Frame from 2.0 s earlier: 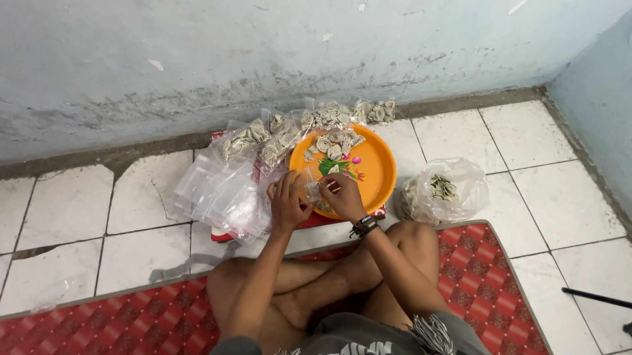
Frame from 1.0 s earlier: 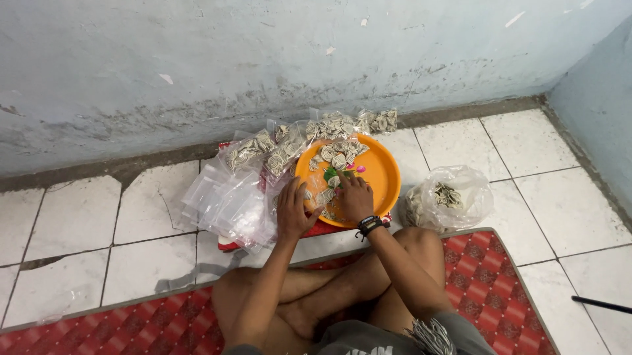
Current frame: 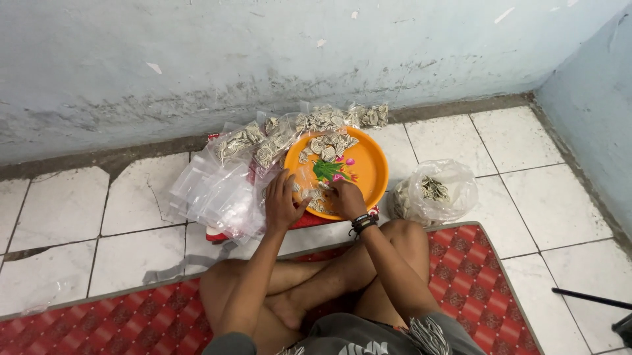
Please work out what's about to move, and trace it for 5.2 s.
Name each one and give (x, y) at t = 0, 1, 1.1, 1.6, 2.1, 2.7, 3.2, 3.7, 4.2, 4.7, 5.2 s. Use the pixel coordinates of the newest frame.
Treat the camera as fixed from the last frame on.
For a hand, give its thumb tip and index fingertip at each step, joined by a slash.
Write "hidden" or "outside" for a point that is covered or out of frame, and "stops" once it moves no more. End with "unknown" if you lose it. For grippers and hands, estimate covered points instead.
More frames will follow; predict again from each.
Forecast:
round striped chip: (326, 185) (331, 181) (329, 178) (318, 175) hidden hidden hidden hidden hidden hidden hidden
right hand: (327, 194)/(328, 186) (329, 190)/(332, 174) (326, 185)/(332, 173) (314, 180)/(321, 171) (316, 176)/(315, 180) (311, 175)/(311, 172) (308, 177)/(310, 174) (298, 187)/(298, 183) (321, 168)/(313, 173) (308, 161)/(303, 152) (312, 176)/(308, 176)

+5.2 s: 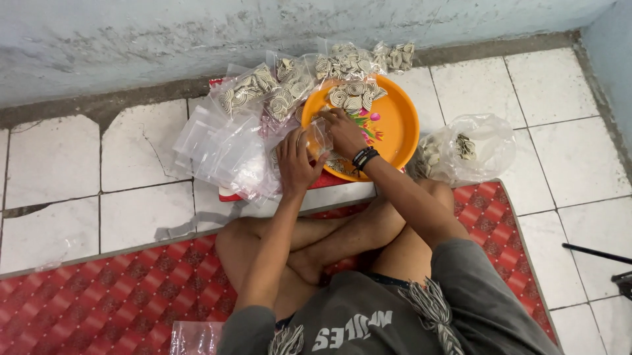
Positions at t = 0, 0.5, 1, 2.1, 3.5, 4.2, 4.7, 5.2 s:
right hand: (331, 130)/(326, 130) (328, 132)/(320, 117) (331, 140)/(327, 132) (335, 128)/(333, 122) (333, 141)/(329, 137) (339, 139)/(336, 135) (351, 128)/(354, 125) (340, 123)/(335, 124)

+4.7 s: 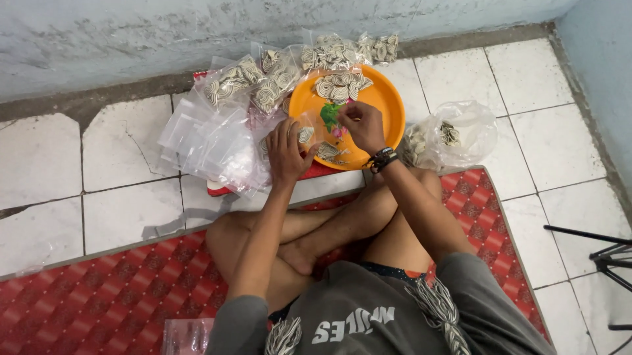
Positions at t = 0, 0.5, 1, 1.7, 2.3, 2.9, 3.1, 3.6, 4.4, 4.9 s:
right hand: (338, 117)/(341, 113) (328, 111)/(323, 112) (324, 116)/(314, 124) (333, 156)/(331, 142) (345, 141)/(345, 129) (326, 151)/(319, 144) (326, 150)/(321, 145) (327, 154)/(322, 149) (320, 164)/(319, 153) (323, 158)/(320, 149)

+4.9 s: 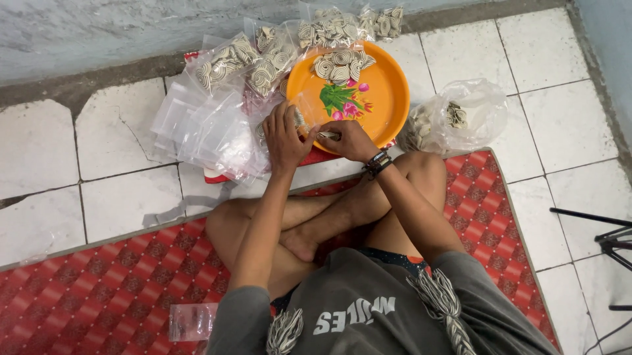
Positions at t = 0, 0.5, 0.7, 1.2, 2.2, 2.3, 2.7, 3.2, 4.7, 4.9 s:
small stack of striped chips: (329, 135) (336, 118) (340, 104) (321, 105) hidden hidden hidden hidden hidden hidden
left hand: (320, 125)/(295, 106) (320, 125)/(295, 106) (321, 128)/(297, 106) (321, 130)/(298, 105) (323, 128)/(300, 108) (322, 130)/(302, 109) (323, 128)/(302, 110) (319, 124)/(284, 97) (325, 141)/(293, 105) (325, 143)/(297, 109)
right hand: (323, 142)/(319, 132) (331, 124)/(330, 113) (335, 106)/(341, 98) (327, 104)/(327, 97) (315, 110)/(316, 128) (314, 112)/(314, 130) (312, 120)/(307, 133) (335, 107)/(329, 111) (336, 118)/(334, 111) (335, 119)/(330, 113)

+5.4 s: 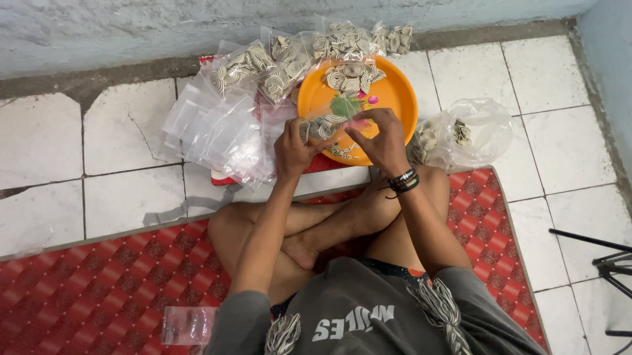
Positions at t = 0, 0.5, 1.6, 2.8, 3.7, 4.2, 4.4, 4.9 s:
clear plastic bag of striped chips: (322, 126) (321, 126) (319, 128) (312, 120) stops
left hand: (333, 144)/(305, 118) (334, 145)/(303, 117) (333, 137)/(306, 110) (324, 132)/(297, 113) stops
right hand: (347, 131)/(356, 119) (350, 126)/(350, 111) (338, 135)/(338, 123) (366, 93)/(370, 89) (375, 92)/(374, 87) (357, 82)/(361, 71) (356, 80)/(362, 77) (357, 93)/(355, 85)

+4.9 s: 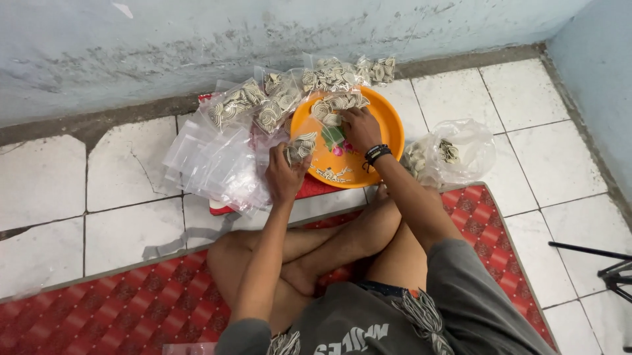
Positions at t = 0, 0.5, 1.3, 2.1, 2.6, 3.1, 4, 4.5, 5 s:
left hand: (312, 156)/(287, 144) (313, 156)/(287, 145) (314, 155)/(288, 145) (314, 156)/(288, 145) (314, 156)/(289, 145) (315, 157)/(289, 145) (317, 160)/(291, 143) (323, 164)/(292, 141) (319, 159)/(291, 137)
right hand: (344, 123)/(341, 115) (353, 130)/(349, 127) (337, 149)/(341, 140) (341, 156)/(345, 150) (339, 154)/(343, 147) (348, 128)/(350, 124) (339, 127)/(334, 129) (332, 137)/(326, 143) (338, 122)/(332, 128)

